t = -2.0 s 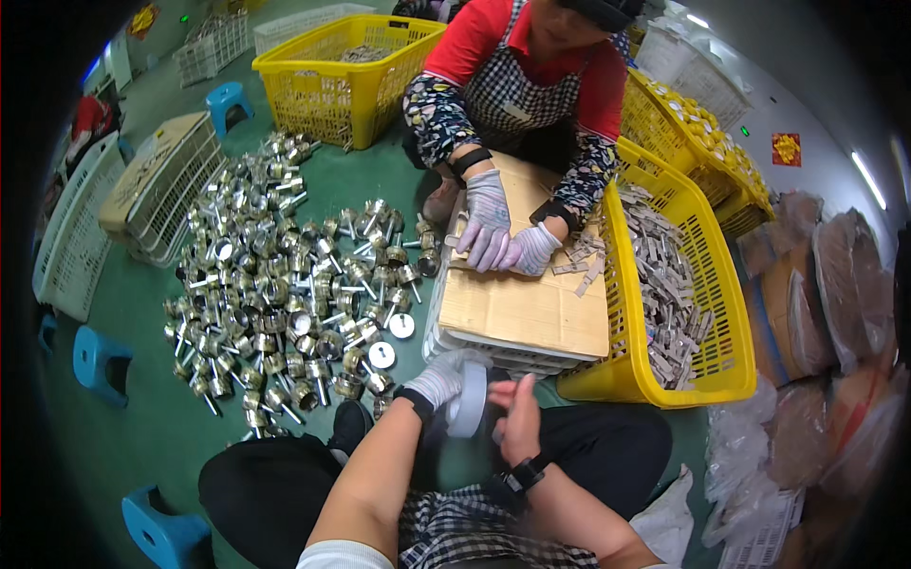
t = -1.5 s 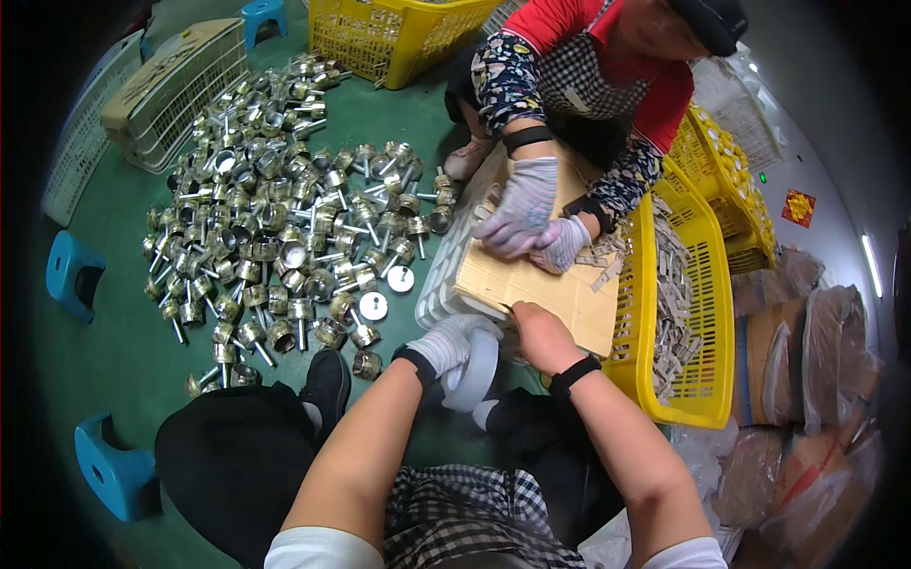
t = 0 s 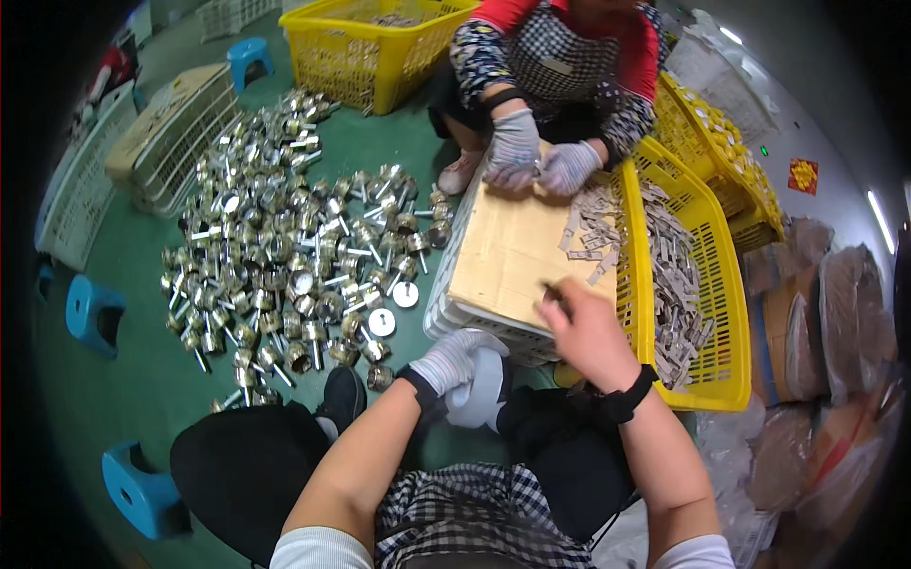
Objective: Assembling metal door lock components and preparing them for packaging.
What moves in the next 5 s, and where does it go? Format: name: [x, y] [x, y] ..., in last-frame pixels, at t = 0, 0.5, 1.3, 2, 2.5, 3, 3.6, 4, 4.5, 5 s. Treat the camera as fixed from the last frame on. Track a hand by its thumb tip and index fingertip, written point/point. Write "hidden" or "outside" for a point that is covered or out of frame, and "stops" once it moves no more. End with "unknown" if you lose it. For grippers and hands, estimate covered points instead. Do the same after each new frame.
roll of pale gray tape: [475, 387] [502, 327] [508, 247] [508, 248] [513, 245] stops
small dark cutting blade: [552, 293] [642, 258] [504, 311] hidden hidden hidden hidden hidden hidden hidden
left hand: [473, 371]/[502, 352] [521, 305]/[529, 287] [528, 228]/[529, 211] [508, 237]/[530, 211] [529, 224]/[531, 208] [521, 226]/[522, 209] [520, 227]/[531, 207] stops
right hand: [552, 309]/[562, 303] [622, 230]/[603, 247] [462, 282]/[447, 284] [465, 271]/[450, 284] [456, 276]/[446, 272] [457, 280]/[443, 284] [464, 267]/[448, 276] stops

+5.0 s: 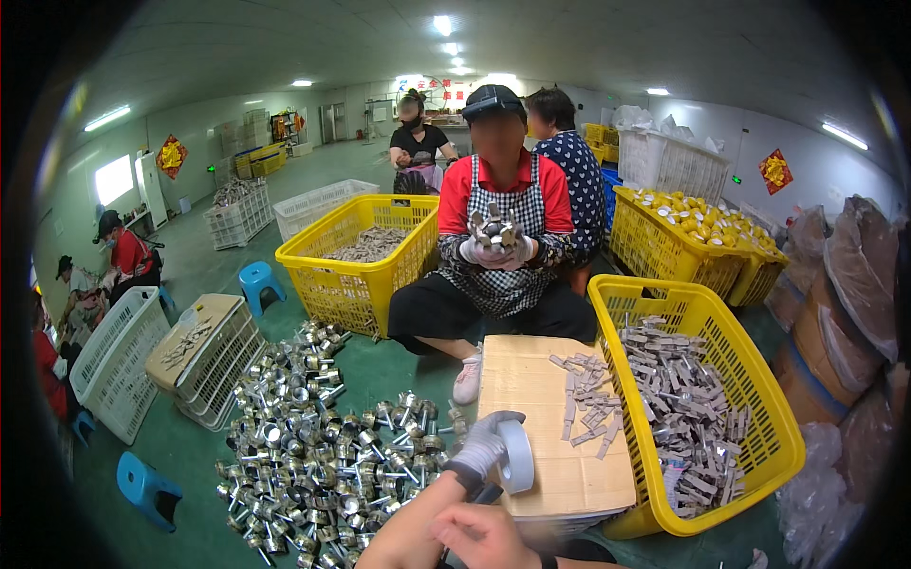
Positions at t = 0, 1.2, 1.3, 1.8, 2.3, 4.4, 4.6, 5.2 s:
roll of pale gray tape: [514, 455] [536, 441] [538, 439] [548, 440] [533, 442] [504, 550] stops
left hand: [519, 439]/[522, 420] [529, 407]/[538, 401] [528, 402]/[538, 397] [550, 422]/[554, 405] [531, 411]/[542, 403] [514, 534]/[515, 506] [515, 540]/[515, 505] [517, 542]/[521, 524]
right hand: [438, 526]/[432, 529] [552, 467]/[563, 453] [549, 467]/[564, 448] [541, 458]/[555, 446] [528, 455]/[531, 450] [501, 556]/[492, 560] stops

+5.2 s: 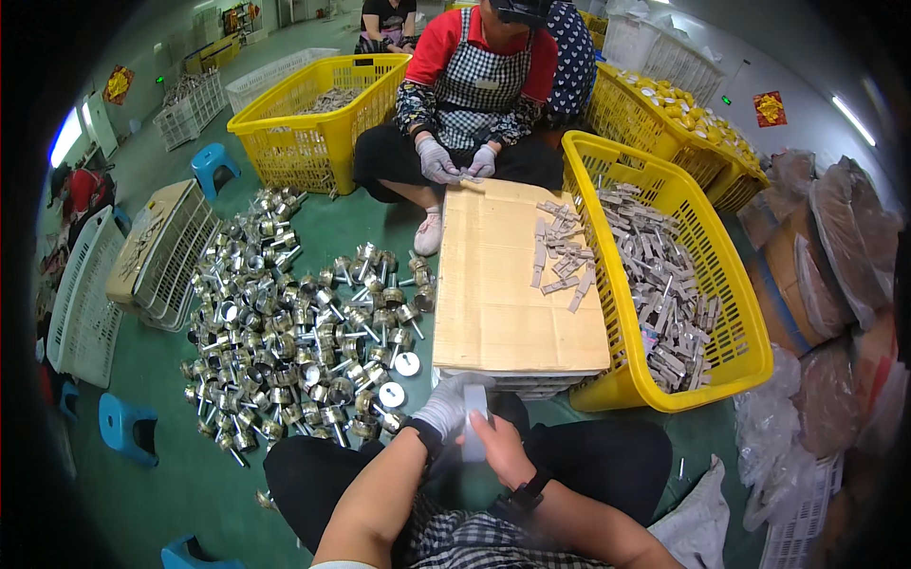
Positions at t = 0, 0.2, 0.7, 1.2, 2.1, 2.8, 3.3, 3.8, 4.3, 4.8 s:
left hand: [487, 404]/[490, 383] [487, 394]/[490, 381] [481, 392]/[492, 373] [482, 401]/[485, 382] [477, 407]/[480, 395] [476, 407]/[479, 395] [478, 410]/[481, 393] [482, 404]/[483, 391] [474, 411]/[479, 398] [475, 413]/[479, 397]
right hand: [475, 412]/[465, 427] [476, 410]/[466, 425] [479, 408]/[469, 418] [476, 411]/[474, 415] [382, 497]/[377, 485] [365, 459]/[363, 445] [376, 459]/[375, 449] [540, 276]/[539, 280] [578, 279]/[579, 279] [578, 267]/[581, 276]

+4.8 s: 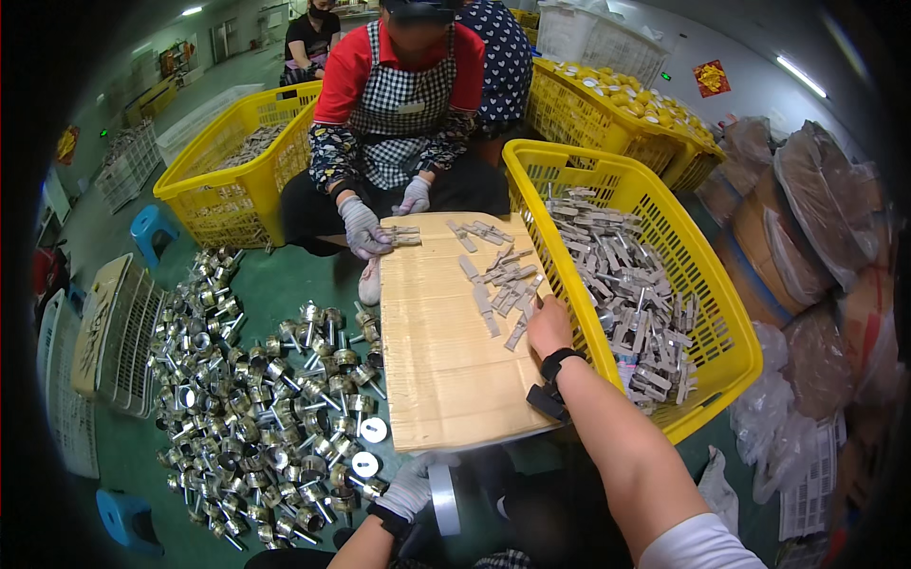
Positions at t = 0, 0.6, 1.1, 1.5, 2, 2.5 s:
small dark cutting blade: [539, 302] [544, 273] [369, 540] [360, 543] [370, 563] [372, 557]
left hand: [452, 480]/[454, 462] [456, 473]/[458, 459] [455, 478]/[457, 460] [455, 480]/[457, 461] [452, 480]/[455, 465] [449, 460]/[452, 442]
right hand: [538, 301]/[544, 308] [523, 274]/[506, 282] [343, 540]/[335, 545] [338, 552]/[337, 567] outside/[337, 568] outside

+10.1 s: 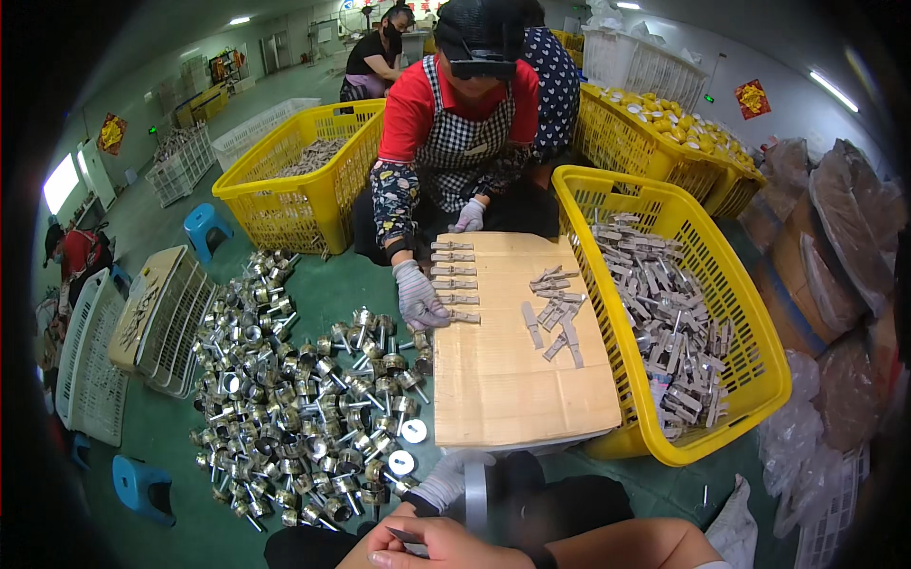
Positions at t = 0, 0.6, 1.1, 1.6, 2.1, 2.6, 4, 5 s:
small dark cutting blade: [406, 535] [404, 536] [407, 534] [410, 532] [408, 533] [406, 535] hidden [433, 524]
left hand: [486, 484]/[490, 466] [489, 478]/[495, 461] [491, 478]/[498, 462] [485, 478]/[492, 462] [489, 479]/[493, 463] [484, 464]/[489, 451] [484, 471]/[491, 457] [489, 472]/[495, 461]

